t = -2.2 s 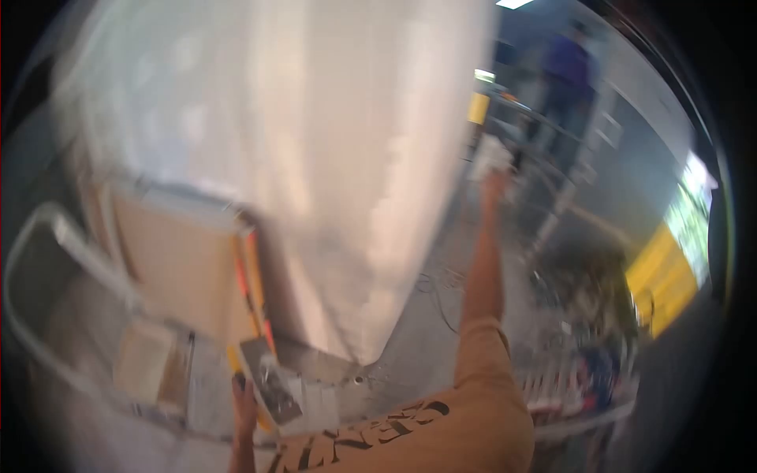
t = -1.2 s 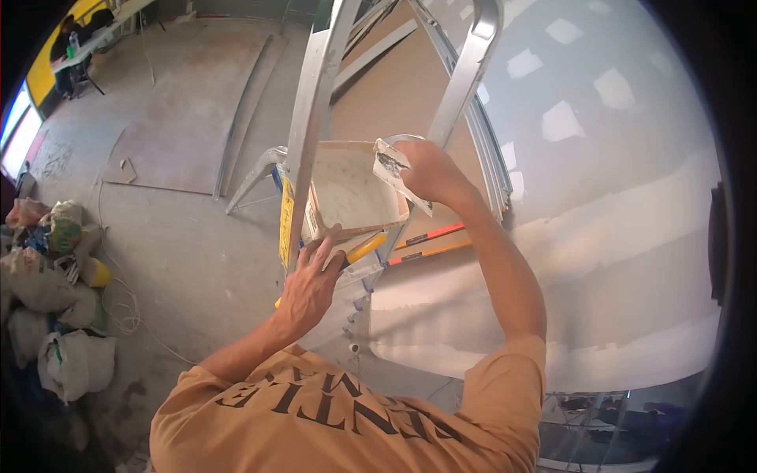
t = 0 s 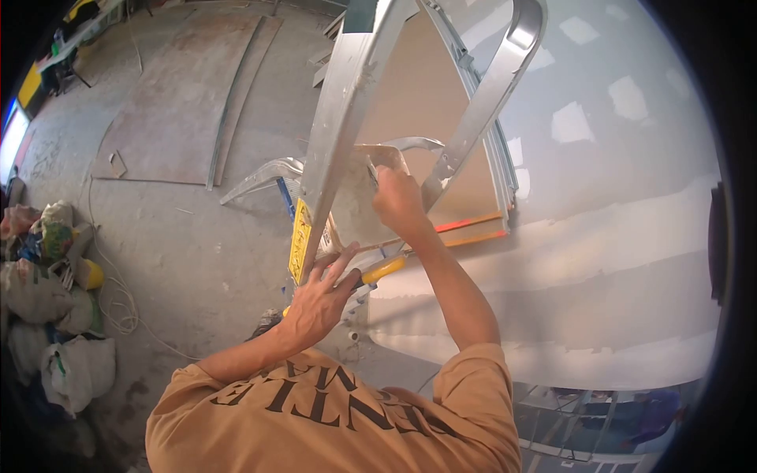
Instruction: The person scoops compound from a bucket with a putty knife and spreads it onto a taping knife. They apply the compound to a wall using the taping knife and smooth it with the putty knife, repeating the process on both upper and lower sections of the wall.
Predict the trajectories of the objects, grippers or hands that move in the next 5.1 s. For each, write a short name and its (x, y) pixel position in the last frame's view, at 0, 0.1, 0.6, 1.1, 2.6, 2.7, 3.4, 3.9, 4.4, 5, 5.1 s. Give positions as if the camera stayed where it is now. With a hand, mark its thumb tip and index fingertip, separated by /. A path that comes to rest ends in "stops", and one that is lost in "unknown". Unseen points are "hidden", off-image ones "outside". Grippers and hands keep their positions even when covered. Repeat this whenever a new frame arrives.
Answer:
wide taping knife with yellow handle: (370, 273) (371, 273) (369, 278) (362, 299) (491, 310) (495, 306) (510, 354) (479, 328) (440, 321) (428, 332) (423, 326)
small compound-covered putty knife: (374, 173) (366, 173) (344, 173) (387, 183) (506, 331) (509, 353) (484, 363) (562, 405) (602, 382) (604, 390) (605, 391)
left hand: (350, 293)/(355, 275) (350, 293)/(355, 274) (351, 291)/(357, 272) (343, 311)/(345, 291) (499, 294)/(495, 295) (500, 291)/(498, 286) (502, 355)/(506, 341) (489, 318)/(488, 306) (448, 309)/(446, 300) (438, 320)/(435, 307) (433, 314)/(430, 301)
right hand: (384, 190)/(383, 186) (381, 190)/(378, 185) (363, 178)/(357, 158) (397, 181)/(385, 164) (492, 351)/(506, 340) (495, 362)/(508, 353) (480, 370)/(488, 360) (557, 409)/(562, 406) (598, 385)/(605, 389) stops

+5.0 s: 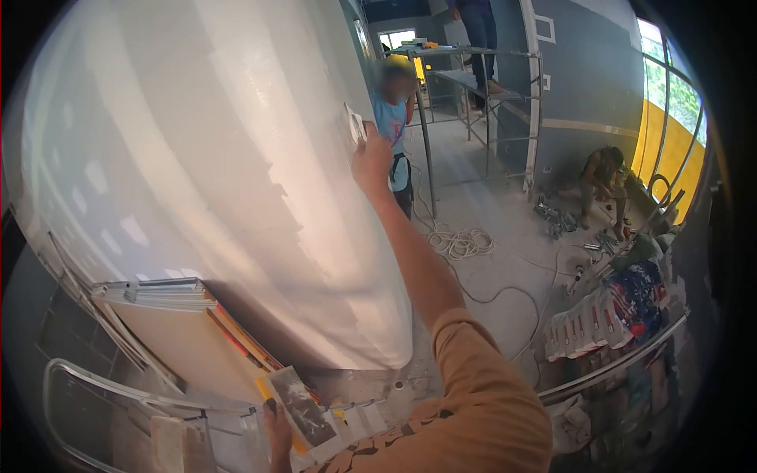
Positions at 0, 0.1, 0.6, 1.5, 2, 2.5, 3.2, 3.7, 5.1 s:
wide taping knife with yellow handle: (299, 409) (297, 411) (278, 424) (312, 444) (323, 433) (306, 433) (294, 394) (307, 374) (285, 398)
small compound-covered putty knife: (356, 127) (352, 129) (337, 132) (353, 138) (308, 179) (376, 117) (272, 226) (335, 366) (301, 245)
left hand: (279, 406)/(274, 403) (277, 408)/(273, 404) (257, 422)/(256, 416) (290, 440)/(284, 437) (298, 426)/(296, 421) (285, 431)/(282, 426) (280, 397)/(279, 386) (286, 370)/(298, 362) (270, 401)/(274, 387)
right hand: (359, 141)/(362, 125) (354, 147)/(357, 130) (348, 158)/(349, 135) (363, 159)/(359, 137) (306, 202)/(309, 172) (383, 131)/(383, 112) (279, 253)/(265, 228) (346, 375)/(322, 369) (311, 261)/(297, 236)

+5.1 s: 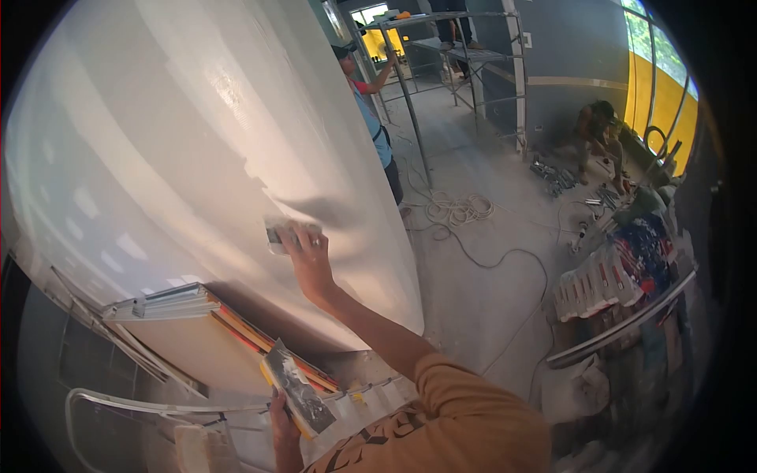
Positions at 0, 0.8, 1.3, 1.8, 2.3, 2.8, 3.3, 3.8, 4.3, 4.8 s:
wide taping knife with yellow handle: (296, 389) (278, 417) (283, 379) (324, 336) (360, 288) (323, 330) (321, 435) (320, 448) (320, 428) (319, 424)
small compound-covered putty knife: (287, 234) (333, 107) (259, 246) (407, 322) (401, 313) (426, 272) (418, 261) (401, 242) (400, 262) (396, 234)
left hand: (282, 394)/(284, 380) (262, 423)/(269, 412) (268, 380)/(276, 368) (305, 333)/(310, 322) (352, 302)/(339, 291) (315, 333)/(301, 322) (313, 433)/(300, 429) (315, 448)/(304, 443) (311, 431)/(303, 425) (310, 422)/(303, 419)
right hand: (300, 249)/(282, 226) (339, 126)/(332, 101) (275, 272)/(258, 255) (413, 338)/(408, 322) (404, 319)/(406, 303) (430, 278)/(430, 269) (423, 261)/(423, 258) (405, 247)/(403, 240) (405, 268)/(401, 257) (402, 241)/(399, 233)

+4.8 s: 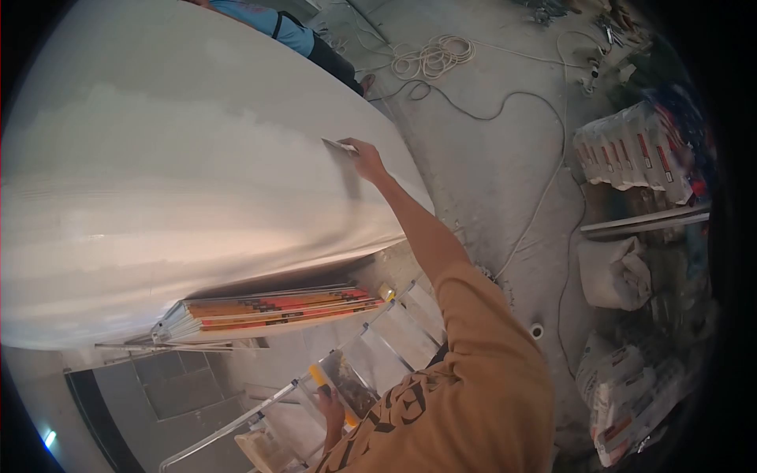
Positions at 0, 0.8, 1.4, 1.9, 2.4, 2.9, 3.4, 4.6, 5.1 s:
wide taping knife with yellow handle: (343, 387) (333, 378) (342, 383) (321, 336) (330, 330) (328, 329) (325, 357) (343, 390) (342, 399)
small compound-covered putty knife: (339, 147) (357, 190) (336, 198) (331, 349) (401, 312) (378, 336) (407, 210) (361, 236) (358, 182)
left hand: (333, 390)/(327, 386) (325, 384)/(316, 377) (333, 389)/(327, 384) (316, 344)/(325, 332) (314, 333)/(317, 317) (322, 349)/(310, 336) (314, 360)/(304, 354) (335, 397)/(329, 392) (333, 405)/(325, 399)
right hand: (351, 153)/(344, 143) (363, 204)/(350, 185) (349, 211)/(331, 190) (348, 353)/(325, 360) (408, 326)/(391, 319) (377, 337)/(371, 320) (406, 216)/(403, 202) (363, 243)/(356, 224) (368, 198)/(361, 180)

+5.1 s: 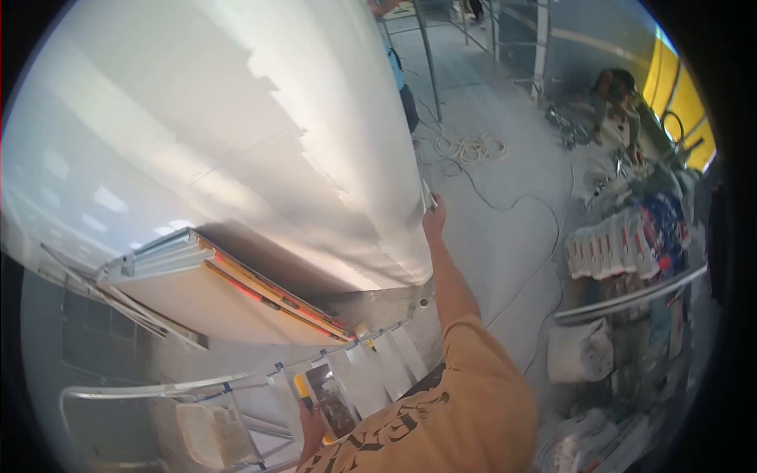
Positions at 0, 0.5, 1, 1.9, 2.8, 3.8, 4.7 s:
wide taping knife with yellow handle: (328, 400) (325, 404) (329, 407) (353, 388) (353, 391) (287, 447) (247, 453)
small compound-covered putty knife: (428, 196) (375, 244) (442, 212) (422, 197) (412, 210) (333, 330) (198, 431)
left hand: (316, 404)/(306, 396) (315, 408)/(308, 400) (319, 414)/(309, 405) (343, 393)/(332, 388) (339, 398)/(331, 393) (271, 461)/(264, 441) (264, 465)/(250, 459)
right hand: (430, 211)/(432, 195) (375, 262)/(376, 241) (449, 223)/(446, 206) (425, 218)/(428, 192) (411, 226)/(414, 203) (336, 332)/(326, 314) (197, 426)/(197, 426)

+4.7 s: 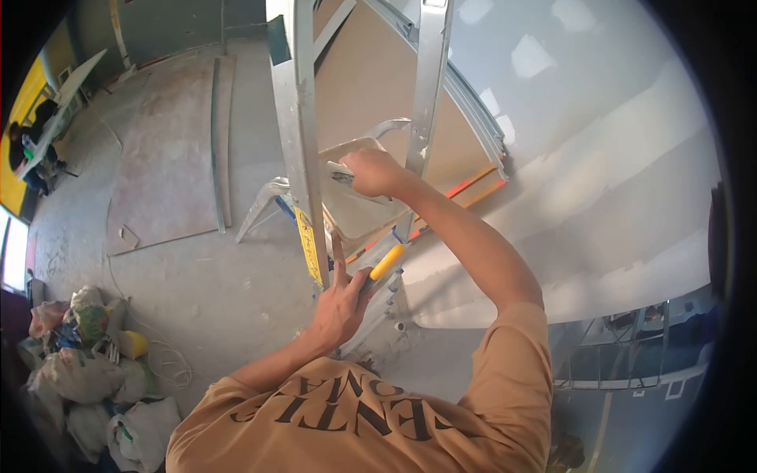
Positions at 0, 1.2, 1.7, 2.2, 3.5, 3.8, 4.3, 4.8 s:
wide taping knife with yellow handle: (381, 272) (363, 290) (440, 310) (476, 374) (506, 393) (510, 397) (513, 378) (515, 394)
small compound-covered putty knife: (344, 176) (382, 182) (526, 320) (497, 402) (537, 443) (523, 438) (511, 427) (478, 402)
left hand: (369, 295)/(368, 275) (349, 303)/(348, 286) (435, 303)/(439, 295) (478, 366)/(478, 367) (513, 382)/(512, 382) (517, 385)/(515, 391) (519, 367)/(517, 366) (508, 395)/(513, 383)
right hand: (360, 179)/(351, 174) (394, 178)/(382, 169) (517, 337)/(530, 321) (481, 415)/(488, 404) (529, 448)/(551, 437) (520, 440)/(539, 431) (505, 437)/(516, 422) (475, 411)/(484, 402)

